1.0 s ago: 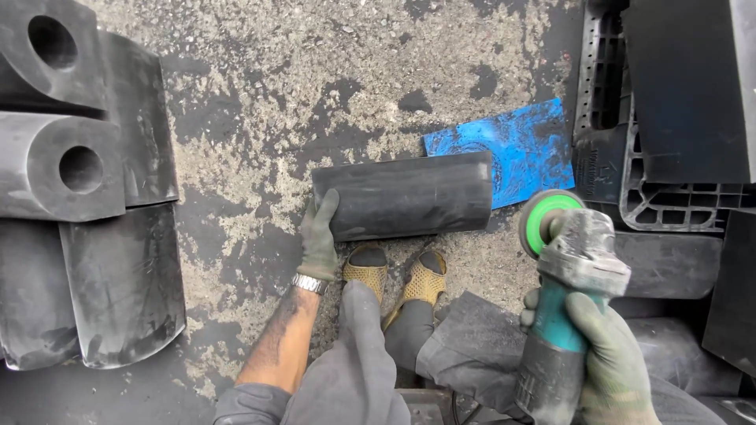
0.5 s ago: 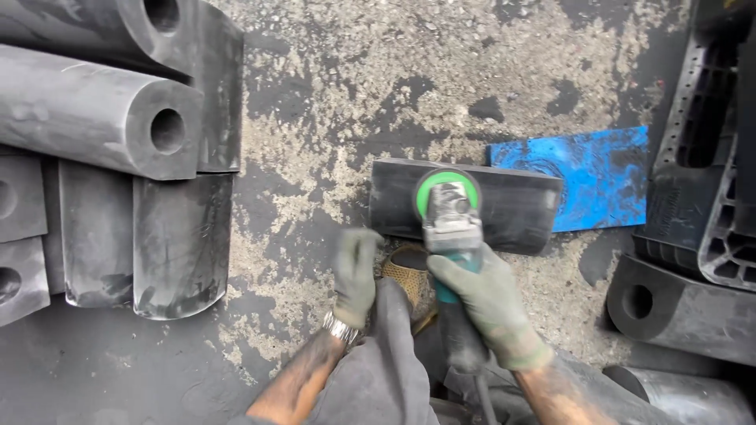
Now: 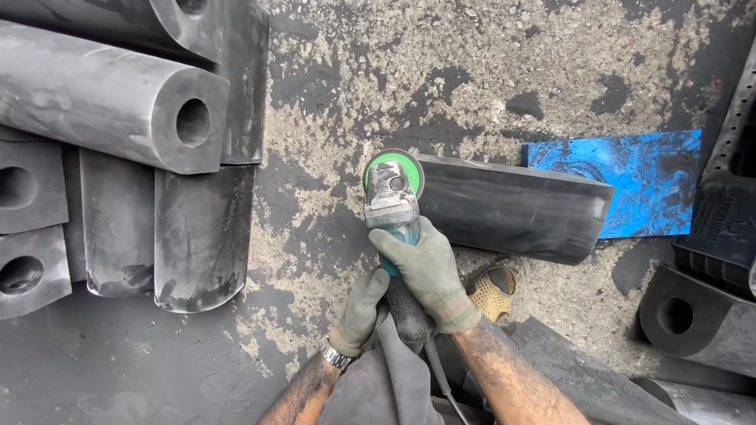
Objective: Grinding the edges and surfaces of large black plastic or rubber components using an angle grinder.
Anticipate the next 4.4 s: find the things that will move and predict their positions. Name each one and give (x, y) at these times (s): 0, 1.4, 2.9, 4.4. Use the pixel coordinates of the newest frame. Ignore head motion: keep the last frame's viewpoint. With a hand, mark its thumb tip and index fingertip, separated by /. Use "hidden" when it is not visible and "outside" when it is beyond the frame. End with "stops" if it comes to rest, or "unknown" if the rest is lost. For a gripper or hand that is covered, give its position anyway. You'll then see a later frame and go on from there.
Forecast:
teal angle grinder with green disc: (398, 236) (470, 247) (435, 247) (502, 253)
left hand: (379, 275)/(404, 272) (431, 247)/(427, 232) (414, 225)/(404, 209) (418, 225)/(397, 212)
right hand: (375, 234)/(389, 228) (454, 249)/(456, 233) (423, 236)/(422, 233) (495, 238)/(486, 236)

